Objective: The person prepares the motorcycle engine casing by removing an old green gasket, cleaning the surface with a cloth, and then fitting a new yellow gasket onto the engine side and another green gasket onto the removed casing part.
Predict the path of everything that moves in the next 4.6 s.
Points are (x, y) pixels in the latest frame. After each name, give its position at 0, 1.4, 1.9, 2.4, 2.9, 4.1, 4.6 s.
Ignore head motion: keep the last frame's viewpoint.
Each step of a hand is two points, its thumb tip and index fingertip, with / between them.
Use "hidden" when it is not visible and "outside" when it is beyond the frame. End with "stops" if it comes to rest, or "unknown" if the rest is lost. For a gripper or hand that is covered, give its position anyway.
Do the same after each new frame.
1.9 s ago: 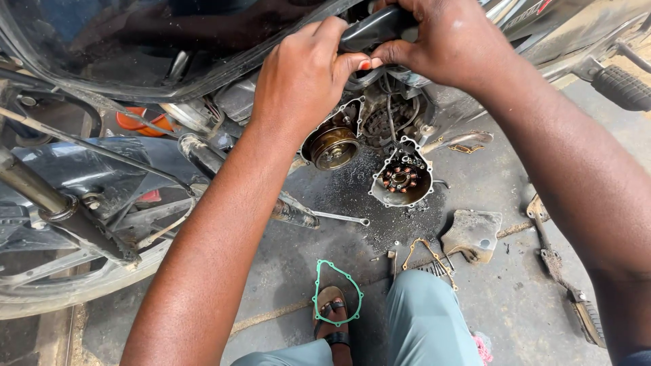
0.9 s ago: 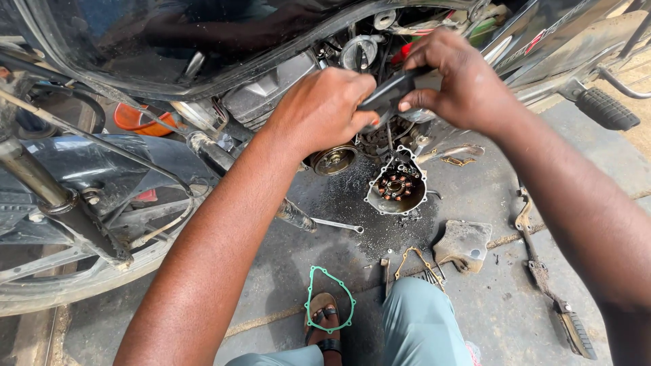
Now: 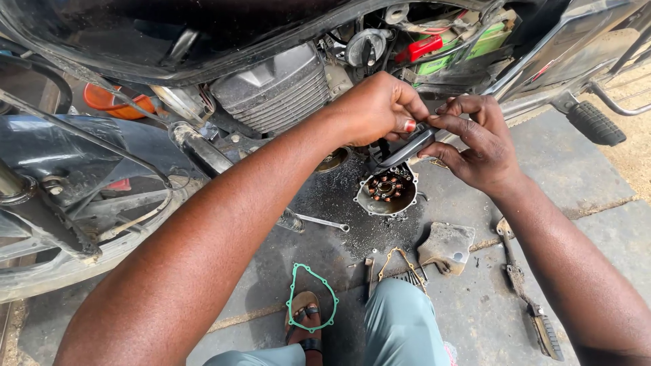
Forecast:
black motorcycle side panel: (432, 132) (441, 117) (436, 102) (447, 104) (441, 76) (418, 62) (395, 62)
left hand: (415, 126)/(426, 120) (413, 117)/(428, 116) (388, 117)/(377, 99) (398, 127)/(369, 126) (392, 76)/(373, 71) (359, 59)/(333, 51) (352, 52)/(312, 74)
right hand: (421, 158)/(433, 122) (461, 134)/(467, 89) (466, 93)/(476, 58) (560, 49)/(563, 56) (555, 61)/(571, 61) (391, 91)/(456, 35) (377, 83)/(422, 43)

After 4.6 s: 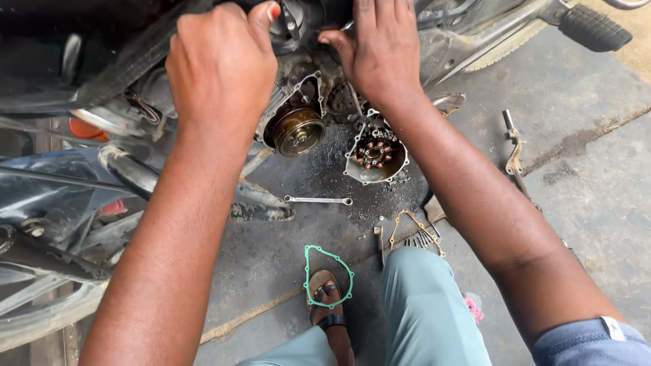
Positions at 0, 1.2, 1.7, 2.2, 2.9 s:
black motorcycle side panel: (334, 14) (348, 15) (356, 17) (355, 14) (358, 30)
left hand: (275, 14)/(240, 49) (277, 21)/(255, 61) (279, 25)/(262, 65) (266, 31)/(251, 71) (298, 60)/(244, 51)
right hand: (326, 42)/outside (371, 56)/outside (350, 65)/outside (377, 71)/outside (397, 60)/outside

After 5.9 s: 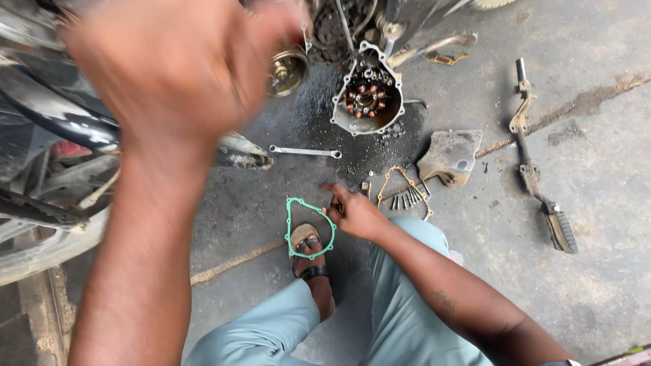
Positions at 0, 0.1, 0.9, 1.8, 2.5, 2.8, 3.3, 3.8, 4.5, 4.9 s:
green and yellow gasket: (309, 229) (309, 229) (309, 229) (309, 229) (309, 229) (303, 205) (310, 210) (321, 172) (335, 147) (312, 225)
left hand: (313, 68)/(226, 97) (322, 102)/(244, 120) (298, 236)/(294, 227) (317, 237)/(313, 221) (318, 231)/(318, 224) (319, 246)/(320, 224) (312, 238)/(311, 227) (293, 202)/(292, 188) (338, 170)/(340, 166) (324, 213)/(327, 209)
right hand: (327, 210)/(325, 185) (326, 205)/(326, 183) (389, 161)/(399, 140) (409, 158)/(417, 137) (404, 158)/(407, 143) (404, 157)/(407, 143) (409, 162)/(410, 153) (402, 157)/(404, 150) (388, 159)/(384, 158) (407, 137)/(356, 140)

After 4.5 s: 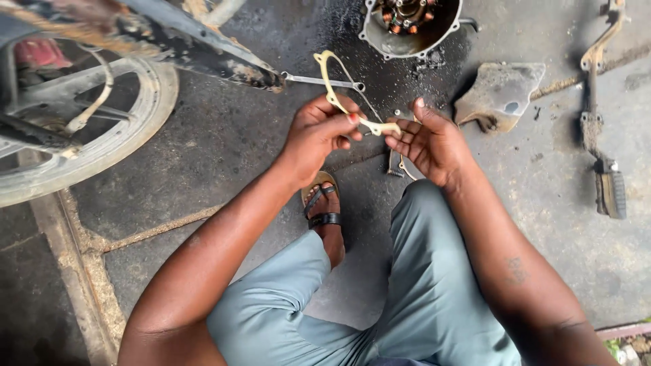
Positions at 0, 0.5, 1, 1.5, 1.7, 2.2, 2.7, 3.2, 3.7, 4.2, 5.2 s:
green and yellow gasket: (351, 97) (344, 115) (352, 58) outside outside outside outside outside outside outside outside
left hand: (353, 122)/(355, 116) (334, 177)/(337, 172) (232, 94)/(234, 80) (256, 25)/outside (264, 8)/outside (223, 1)/outside (194, 11)/outside outside outside outside outside
right hand: (417, 107)/(411, 105) (453, 78)/(379, 81) (405, 52)/(402, 44) (405, 3)/(401, 13) (411, 37)/(409, 36) outside outside (366, 7)/outside (303, 28)/(323, 2) (305, 26)/(311, 7) (328, 8)/outside

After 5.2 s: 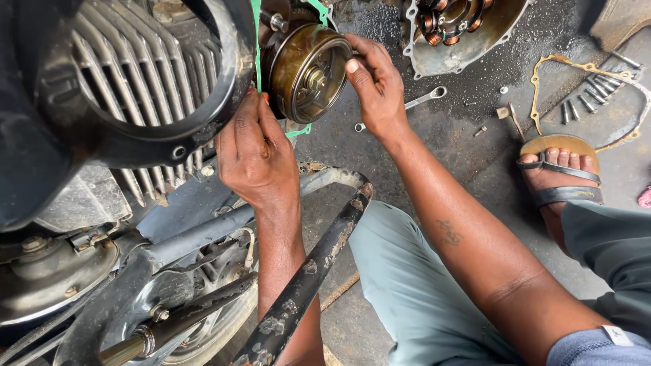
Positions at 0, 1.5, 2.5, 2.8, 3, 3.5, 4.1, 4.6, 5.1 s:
green and yellow gasket: (300, 63) (329, 100) (270, 60) (276, 79) (284, 77) (274, 68) (267, 60) (266, 70) (287, 39)
left hand: (260, 101)/(253, 95) (269, 125)/(255, 111) (255, 122)/(249, 120) (260, 120)/(256, 124) (264, 122)/(260, 123) (258, 116)/(249, 117) (256, 116)/(253, 115) (266, 97)/(255, 94) outside/(229, 7)
right hand: (352, 64)/(349, 39) (388, 55)/(383, 51) (265, 48)/outside (271, 38)/outside (284, 38)/outside (260, 7)/outside outside outside outside

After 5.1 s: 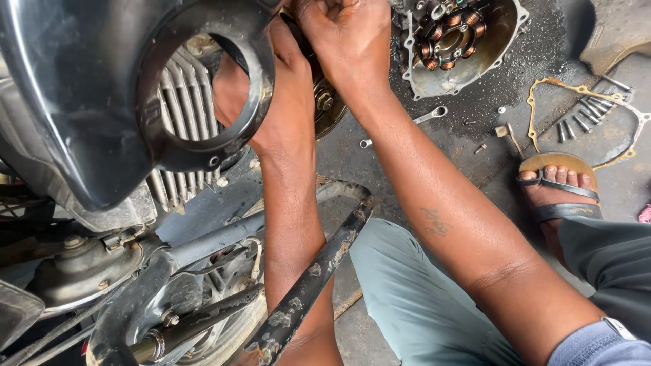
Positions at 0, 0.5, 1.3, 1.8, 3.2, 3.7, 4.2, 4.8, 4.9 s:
green and yellow gasket: (310, 66) (302, 62) (302, 89) (296, 99) (288, 103) (286, 104) (285, 107) stops
left hand: (266, 13)/(260, 38) (262, 22)/(257, 23) (285, 134)/(282, 139) (284, 133)/(274, 128) (285, 129)/(279, 134) (299, 132)/(301, 150) (298, 132)/(303, 149) (301, 138)/(304, 141) (300, 135)/(304, 143)
right hand: outside/(305, 7) (298, 3)/(299, 4) (335, 117)/(341, 116) (328, 109)/(325, 105) (305, 125)/(305, 122) (307, 123)/(304, 123) (309, 120)/(320, 126) (311, 120)/(326, 127) (311, 119)/(328, 126)

